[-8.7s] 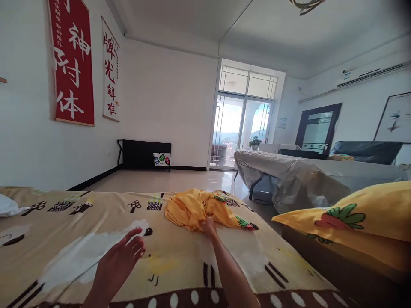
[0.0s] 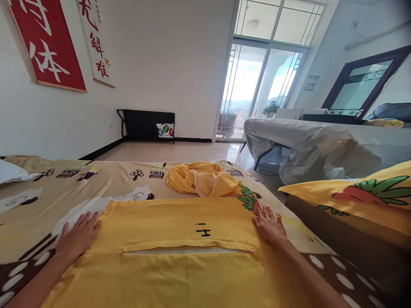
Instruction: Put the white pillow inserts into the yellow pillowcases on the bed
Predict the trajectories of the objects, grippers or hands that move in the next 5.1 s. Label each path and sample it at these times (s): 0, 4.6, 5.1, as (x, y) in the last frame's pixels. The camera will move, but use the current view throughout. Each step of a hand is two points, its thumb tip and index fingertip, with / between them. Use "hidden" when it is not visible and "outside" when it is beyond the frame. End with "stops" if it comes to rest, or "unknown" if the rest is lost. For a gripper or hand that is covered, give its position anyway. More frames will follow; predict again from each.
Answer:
white pillow insert: hidden (253, 109) (315, 164)
left hand: (95, 225)/(99, 214) (118, 199)/(121, 185) (173, 220)/(163, 183)

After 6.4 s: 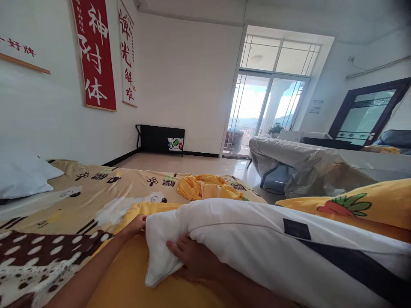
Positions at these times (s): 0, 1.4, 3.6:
yellow pillowcase: (135, 269) (199, 280) (155, 248)
white pillow insert: (263, 244) (252, 224) (248, 226)
left hand: (153, 225)/(157, 225) (221, 174)/(219, 176) (174, 205)/(175, 206)
right hand: (174, 277)/(168, 246) (215, 211)/(215, 191) (179, 226)/(178, 225)

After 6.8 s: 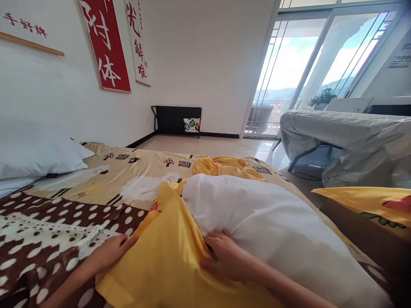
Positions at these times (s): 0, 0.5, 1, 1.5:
yellow pillowcase: (170, 261) (199, 265) (209, 228) (174, 238)
left hand: (137, 239)/(128, 252) (168, 223)/(169, 218) (155, 196)/(153, 195) (140, 227)/(143, 228)
right hand: (205, 254)/(209, 255) (206, 231)/(206, 232) (241, 207)/(252, 212) (152, 239)/(158, 242)

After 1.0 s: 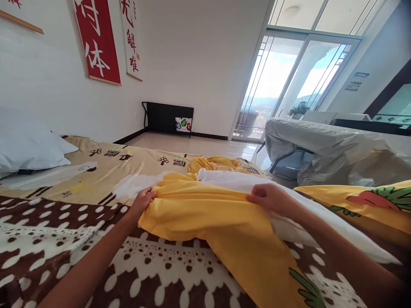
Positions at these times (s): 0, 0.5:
yellow pillowcase: (215, 222) (182, 234)
left hand: (159, 194)/(156, 192) (145, 225)/(146, 226)
right hand: (244, 202)/(254, 206) (162, 236)/(167, 238)

